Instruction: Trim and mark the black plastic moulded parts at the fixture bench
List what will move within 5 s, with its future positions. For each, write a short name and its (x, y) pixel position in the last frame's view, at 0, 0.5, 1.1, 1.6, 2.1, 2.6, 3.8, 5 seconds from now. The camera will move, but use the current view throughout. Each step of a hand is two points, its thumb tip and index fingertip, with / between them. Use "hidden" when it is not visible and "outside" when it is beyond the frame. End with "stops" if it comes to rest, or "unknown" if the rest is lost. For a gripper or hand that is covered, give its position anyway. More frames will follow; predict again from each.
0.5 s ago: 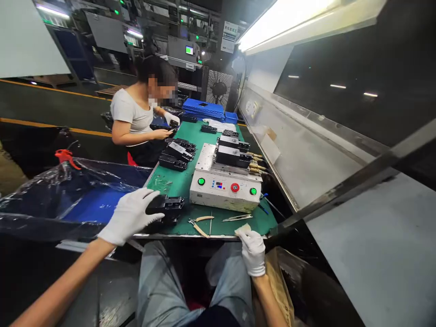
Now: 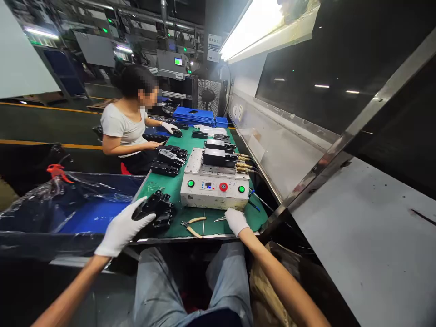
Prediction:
small metal trimming knife: (222, 218) (212, 215) (173, 268) (178, 269) (193, 248) (190, 264) (198, 263) (196, 240)
black plastic moulded housing: (151, 209) (134, 264) (136, 244) (140, 244) (141, 257) (160, 243) (174, 253) (184, 267)
left hand: (153, 212)/(146, 198) (113, 259)/(134, 246) (109, 251)/(122, 233) (112, 252)/(127, 231) (108, 264)/(132, 239) (144, 233)/(165, 230) (171, 234)/(185, 249) (178, 251)/(184, 243)
right hand: (225, 219)/(227, 213) (217, 220)/(212, 219) (178, 273)/(169, 268) (183, 271)/(174, 273) (197, 252)/(190, 256) (191, 263)/(196, 272) (199, 259)/(204, 269) (196, 243)/(189, 253)

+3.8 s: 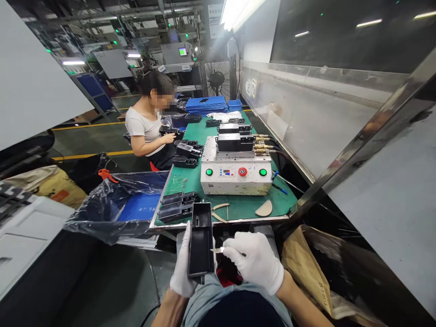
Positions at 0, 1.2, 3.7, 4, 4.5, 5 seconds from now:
small metal trimming knife: (222, 250) (216, 229) (215, 217) (210, 233) (205, 263) (230, 251)
black plastic moulded housing: (201, 239) (213, 251) hidden hidden hidden (178, 187)
left hand: (195, 222)/(210, 236) (204, 237)/(210, 230) unknown
right hand: (224, 245)/(231, 254) (220, 230)/(214, 240) (215, 217)/(227, 230) (210, 231)/(223, 243) (204, 260)/(218, 272) (231, 253)/(231, 263)

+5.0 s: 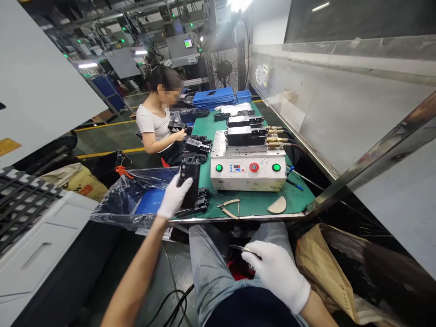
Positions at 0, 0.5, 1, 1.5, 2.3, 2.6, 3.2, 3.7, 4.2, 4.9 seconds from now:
small metal trimming knife: (243, 249) (260, 246) (227, 232) (207, 246) (237, 240) (242, 245) (217, 231) (209, 239) (223, 222) (229, 241)
black plastic moulded housing: (195, 206) (192, 205) (191, 215) (179, 218) (194, 209) stops
black plastic moulded housing: (201, 193) (201, 193) (201, 193) (201, 193) (201, 193) (183, 195) (140, 190) hidden hidden hidden
left hand: (192, 180)/(191, 175) (194, 189)/(192, 189) (191, 207)/(189, 203) (161, 219)/(175, 204) (201, 212)/(197, 200) (188, 198)/(194, 188) (159, 189)/(162, 178) (158, 212)/(172, 198) (168, 218)/(175, 202) (183, 215)/(199, 206)
right hand: (243, 251)/(244, 261) (263, 249)/(257, 255) (226, 232)/(221, 238) (211, 247)/(210, 259) (243, 246)/(238, 243) (247, 250)/(242, 247) (221, 234)/(217, 244) (212, 238)/(209, 249) (227, 224)/(224, 233) (232, 240)/(233, 245)

